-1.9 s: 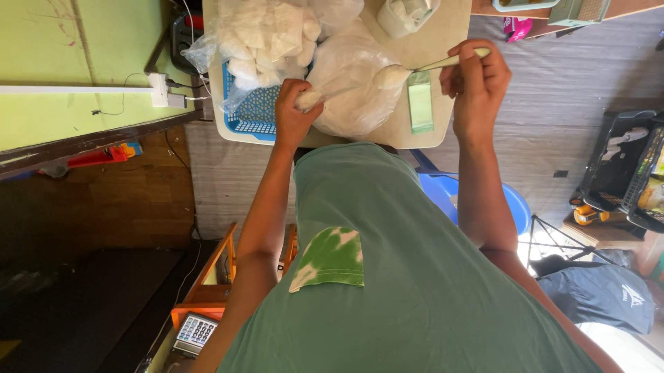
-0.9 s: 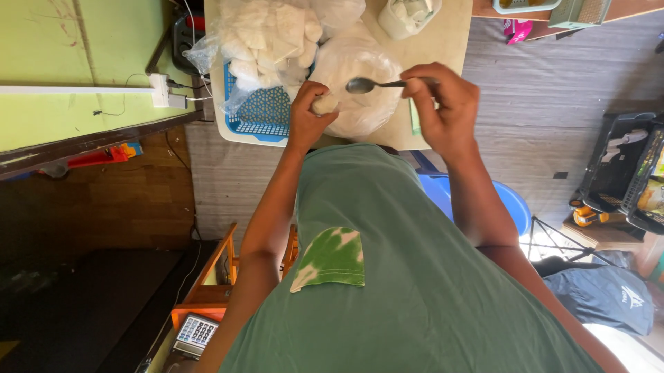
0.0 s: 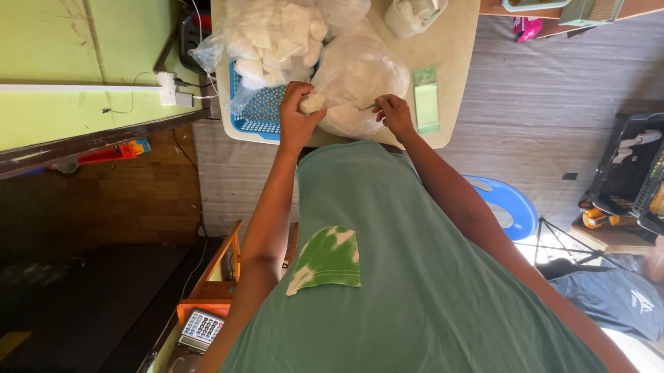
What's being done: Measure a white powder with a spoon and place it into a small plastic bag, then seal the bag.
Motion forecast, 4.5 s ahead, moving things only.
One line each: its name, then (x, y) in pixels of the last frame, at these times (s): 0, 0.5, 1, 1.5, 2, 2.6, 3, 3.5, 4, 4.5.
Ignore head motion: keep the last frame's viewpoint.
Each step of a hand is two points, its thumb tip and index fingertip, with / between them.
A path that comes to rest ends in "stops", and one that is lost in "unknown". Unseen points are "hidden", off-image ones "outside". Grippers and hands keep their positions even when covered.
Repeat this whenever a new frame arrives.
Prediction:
metal spoon: (369, 107) (413, 75) (412, 71) (356, 93) (432, 75) (367, 85) (371, 104) (435, 72) (364, 95) (430, 63)
right hand: (380, 99)/(374, 102) (446, 60)/(435, 67) (447, 49)/(436, 57) (370, 98)/(367, 90) (469, 70)/(458, 72) (382, 81)/(376, 80) (385, 95)/(378, 100) (477, 55)/(463, 63) (385, 98)/(379, 92) (466, 60)/(454, 61)

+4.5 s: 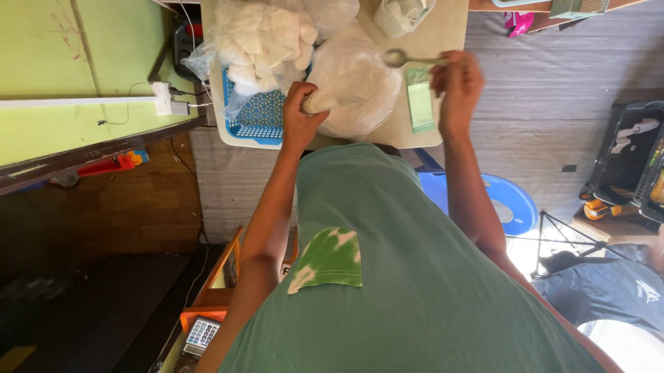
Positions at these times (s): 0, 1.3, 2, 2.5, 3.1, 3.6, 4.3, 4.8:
metal spoon: (420, 60) hidden hidden hidden hidden (342, 89) (367, 98) (381, 103)
small plastic bag of white powder: (317, 102) (359, 103) (340, 103) (339, 114) (329, 103) (257, 92) (271, 92) (271, 92)
green pack of plastic bags: (419, 100) (419, 100) (419, 100) (419, 100) (419, 100) (419, 100) (419, 100) (434, 95)
left hand: (328, 110)/(318, 92) (364, 105)/(364, 88) (326, 75)/(333, 68) (322, 78)/(327, 74) (340, 116)/(337, 94) (255, 89)/(259, 86) (258, 54)/(261, 47) (332, 74)/(335, 70)
right hand: (455, 56)/(444, 57) (362, 85)/(356, 85) (348, 122)/(345, 102) (344, 142)/(334, 102) (336, 117)/(326, 119) (351, 100)/(343, 89) (385, 97)/(379, 91) (419, 109)/(430, 104)

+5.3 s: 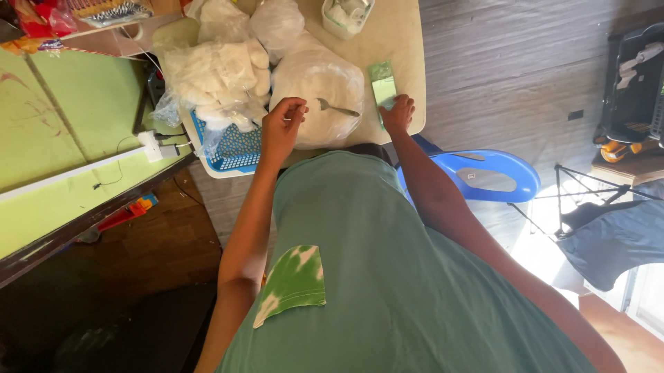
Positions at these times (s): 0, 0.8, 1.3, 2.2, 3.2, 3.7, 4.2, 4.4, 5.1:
green pack of plastic bags: (383, 91) (371, 95) (344, 113) (312, 138) (314, 139) (314, 138) (317, 140) (319, 139) (317, 132)
left hand: (303, 108)/(304, 102) (314, 107)/(314, 103) (327, 97)/(332, 85) (313, 114)/(315, 109) (309, 114)/(309, 100) (303, 109)/(309, 104) (307, 117)/(307, 102) (307, 124)/(308, 118) (298, 104)/(305, 95)
right hand: (380, 111)/(395, 98) (372, 102)/(378, 99) (361, 115)/(364, 105) (341, 129)/(340, 116) stops

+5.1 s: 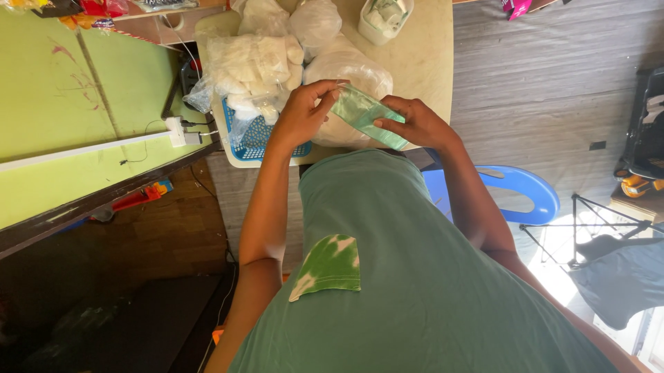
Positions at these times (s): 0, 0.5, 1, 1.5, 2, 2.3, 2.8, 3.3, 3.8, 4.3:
green pack of plastic bags: (368, 116) (369, 115) (368, 110) (368, 106) (370, 109) (371, 111) (375, 21) (379, 4) (372, 11) (372, 11)
empty clear plastic bag: hidden (331, 90) (327, 89) (321, 83) (309, 60) (292, 78) (245, 92) (286, 101) (342, 120) (333, 115)
left hand: (340, 95)/(346, 87) (338, 92)/(337, 83) (320, 78)/(330, 85) (321, 82)/(319, 79) (315, 73)/(326, 71) (289, 69)/(293, 72) (240, 85)/(238, 82) (285, 96)/(276, 83) (334, 123)/(334, 113) (312, 126)/(313, 126)
right hand: (376, 125)/(375, 116) (375, 123)/(374, 114) (378, 120)/(376, 111) (378, 114)/(373, 101) (379, 117)/(375, 107) (379, 118)/(376, 108) (378, 22)/(384, 17) (376, 34)/(379, 18) (370, 108)/(364, 109) (357, 96)/(354, 100)

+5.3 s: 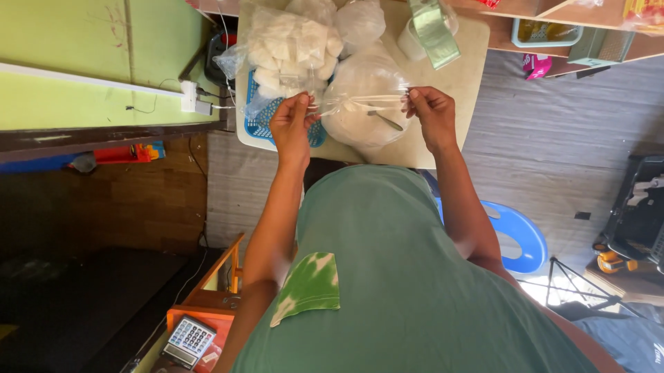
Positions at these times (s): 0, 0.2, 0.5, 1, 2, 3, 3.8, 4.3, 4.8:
empty clear plastic bag: (359, 103) (364, 101) (371, 97) (366, 91) (370, 94) (373, 94) (389, 110) (383, 113) (381, 118)
left hand: (303, 97)/(307, 95) (308, 98)/(312, 103) (310, 94)/(316, 99) (311, 100)/(307, 90) (310, 92)/(310, 92) (363, 110)/(338, 89) (381, 118)/(380, 111) (362, 134)/(360, 130) (361, 141)/(360, 134)
right hand: (413, 92)/(406, 92) (418, 88)/(413, 95) (427, 84)/(422, 97) (425, 86)/(419, 84) (429, 80)/(425, 85) (416, 81)/(423, 84) (400, 115)/(399, 81) (415, 96)/(429, 57) (403, 104)/(401, 105)

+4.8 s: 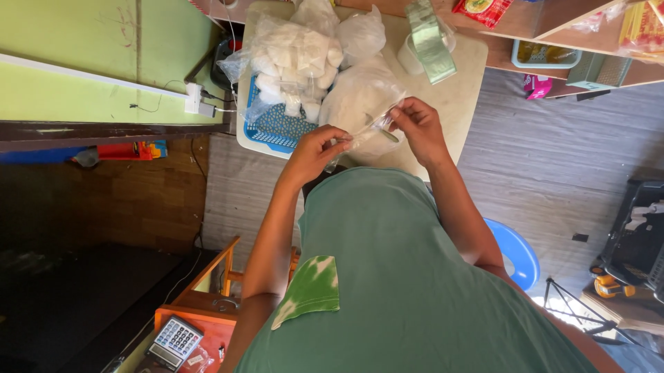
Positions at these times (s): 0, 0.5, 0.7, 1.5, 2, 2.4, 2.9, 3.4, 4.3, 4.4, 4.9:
empty clear plastic bag: (369, 125) (372, 118) (371, 115) (364, 119) (366, 114) (382, 123) (373, 131) (371, 132) (370, 132) (368, 131) (354, 135)
left hand: (348, 146)/(348, 139) (334, 142)/(327, 132) (332, 139)/(326, 120) (310, 120)/(317, 139) (346, 134)/(317, 106) (368, 136)/(362, 134) (360, 146)/(347, 140) (341, 148)/(342, 144) (370, 149)/(355, 116) (361, 140)/(352, 123) (329, 153)/(324, 134)
right hand: (391, 114)/(390, 114) (413, 101)/(418, 91) (419, 96)/(423, 95) (417, 97)/(412, 110) (413, 102)/(420, 110) (399, 112)/(410, 124) (388, 120)/(396, 114) (404, 114)/(411, 113) (384, 117)/(392, 118) (385, 116)/(391, 117) (390, 120)/(392, 116)

